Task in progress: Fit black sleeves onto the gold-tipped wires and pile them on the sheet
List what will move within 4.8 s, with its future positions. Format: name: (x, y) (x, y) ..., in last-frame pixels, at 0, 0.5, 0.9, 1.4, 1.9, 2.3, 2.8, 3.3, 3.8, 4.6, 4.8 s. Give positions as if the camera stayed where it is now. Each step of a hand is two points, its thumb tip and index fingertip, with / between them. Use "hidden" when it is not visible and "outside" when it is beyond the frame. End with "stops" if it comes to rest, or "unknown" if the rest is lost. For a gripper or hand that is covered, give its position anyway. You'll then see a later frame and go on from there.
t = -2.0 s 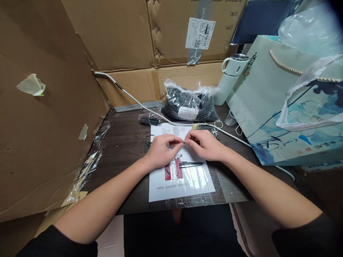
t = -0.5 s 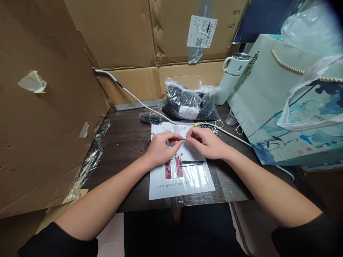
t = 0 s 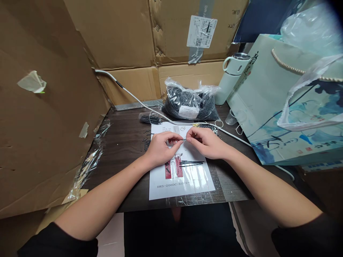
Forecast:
gold-tipped black wire: hidden hidden hidden hidden hidden (191, 137) (192, 138) (187, 136) (185, 139) stops
left hand: (182, 142)/(184, 141) (182, 143)/(182, 139) (177, 144)/(178, 144) (165, 142)/(167, 141) (165, 143)/(166, 143) (165, 145)/(165, 147) (172, 141)/(170, 143) (184, 140)/(181, 137) (183, 142)/(182, 140) (182, 143)/(183, 143) (182, 144)/(183, 144)
right hand: (189, 140)/(190, 142) (191, 139)/(191, 142) (200, 132)/(200, 134) (189, 157)/(192, 160) (194, 147)/(195, 149) (198, 138)/(198, 140) (198, 135)/(199, 139) (191, 136)/(189, 138) (191, 139)/(189, 142) (189, 141)/(188, 143) (188, 142)/(188, 144)

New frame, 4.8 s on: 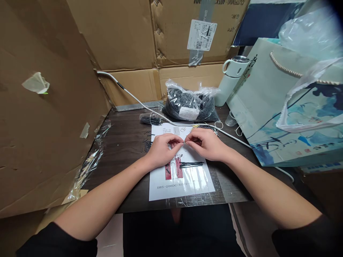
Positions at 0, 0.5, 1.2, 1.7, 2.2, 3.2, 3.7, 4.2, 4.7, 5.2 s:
left hand: (182, 144)/(183, 144) (182, 145)/(184, 144) (182, 143)/(183, 142) (182, 144)/(183, 142) (181, 145)/(182, 141) (164, 142)/(164, 145) (181, 146)/(180, 147) (181, 144)/(182, 144) stops
right hand: (188, 142)/(188, 145) (188, 143)/(188, 145) (189, 142)/(189, 144) (190, 142)/(190, 144) (189, 143)/(189, 145) (195, 150)/(196, 154) (198, 137)/(198, 140) (196, 136)/(196, 138) (191, 141)/(188, 141) (189, 144)/(188, 144)

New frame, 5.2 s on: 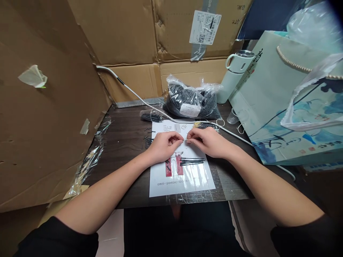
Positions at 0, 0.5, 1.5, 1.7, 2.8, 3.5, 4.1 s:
left hand: (183, 142)/(184, 143) (183, 143)/(184, 143) (183, 144)/(185, 145) (183, 144)/(184, 145) (183, 144)/(185, 145) (182, 144)/(183, 144) (171, 141)/(175, 137)

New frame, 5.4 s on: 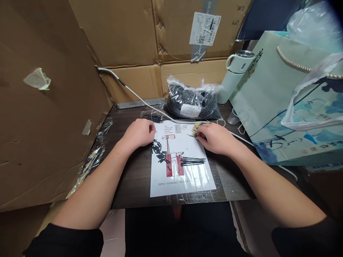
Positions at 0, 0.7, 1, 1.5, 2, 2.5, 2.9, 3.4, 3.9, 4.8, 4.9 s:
gold-tipped black wire: (191, 136) (192, 136) (191, 137) (186, 142) (185, 142) (187, 141) (187, 141) (187, 142) (187, 143) (186, 153) (187, 153)
short black sleeve: hidden hidden hidden (182, 142) (182, 142) (185, 141) (185, 143) (185, 143) (185, 144) (184, 153) (184, 153)
left hand: (152, 134)/(153, 135) (174, 141)/(177, 140) (181, 142)/(184, 143) (181, 143)/(183, 144) (182, 144)/(184, 144) (183, 145)/(185, 145) (182, 145)/(185, 145) (183, 145)/(185, 146) (183, 145)/(185, 146) (160, 148)/(162, 149) (162, 149)/(162, 151)
right hand: (200, 137)/(201, 139) (198, 133)/(200, 136) (194, 134)/(195, 136) (189, 143)/(187, 144) (191, 142)/(187, 144) (190, 143)/(188, 141) (190, 143)/(188, 141) (191, 144)/(190, 143) (191, 144)/(190, 145) (196, 153)/(193, 155) (197, 155)/(194, 158)

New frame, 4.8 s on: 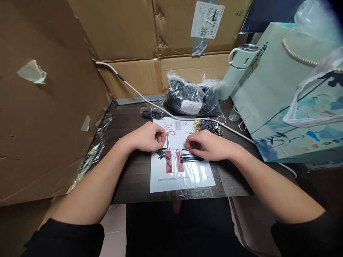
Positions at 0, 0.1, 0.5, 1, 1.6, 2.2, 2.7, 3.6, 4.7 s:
gold-tipped black wire: hidden hidden (191, 134) (192, 133) (188, 138) (186, 140) (186, 140) (187, 140) (187, 146)
left hand: (160, 144)/(161, 146) (161, 146)/(161, 147) (163, 147)/(163, 149) (171, 147)/(171, 148) (183, 144)/(183, 142) (184, 144)/(182, 143) (184, 144)/(182, 142) (185, 144)/(184, 143) (166, 147)/(168, 146)
right hand: (195, 150)/(192, 152) (196, 152)/(193, 154) (198, 142)/(198, 143) (199, 139)/(201, 142) (192, 139)/(190, 142) (191, 140)/(190, 144) (190, 140)/(189, 144) (192, 142)/(191, 143) (191, 146)/(189, 148)

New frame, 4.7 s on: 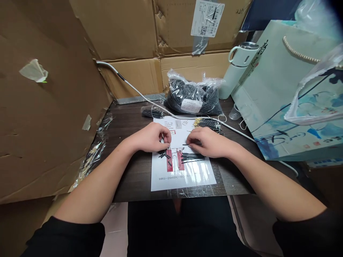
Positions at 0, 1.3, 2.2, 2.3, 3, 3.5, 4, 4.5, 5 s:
left hand: (167, 146)/(169, 145) (178, 146)/(176, 146) (186, 134)/(183, 132) (186, 134)/(183, 132) (188, 135)/(183, 133) (189, 136)/(184, 134) (187, 137)/(185, 135) (188, 139)/(184, 134) (191, 138)/(183, 134)
right hand: (191, 144)/(190, 147) (199, 134)/(200, 137) (193, 130)/(192, 134) (193, 130)/(192, 134) (194, 134)/(196, 140) (195, 135)/(199, 141) (197, 136)/(199, 143) (195, 138)/(194, 140) (197, 137)/(194, 140)

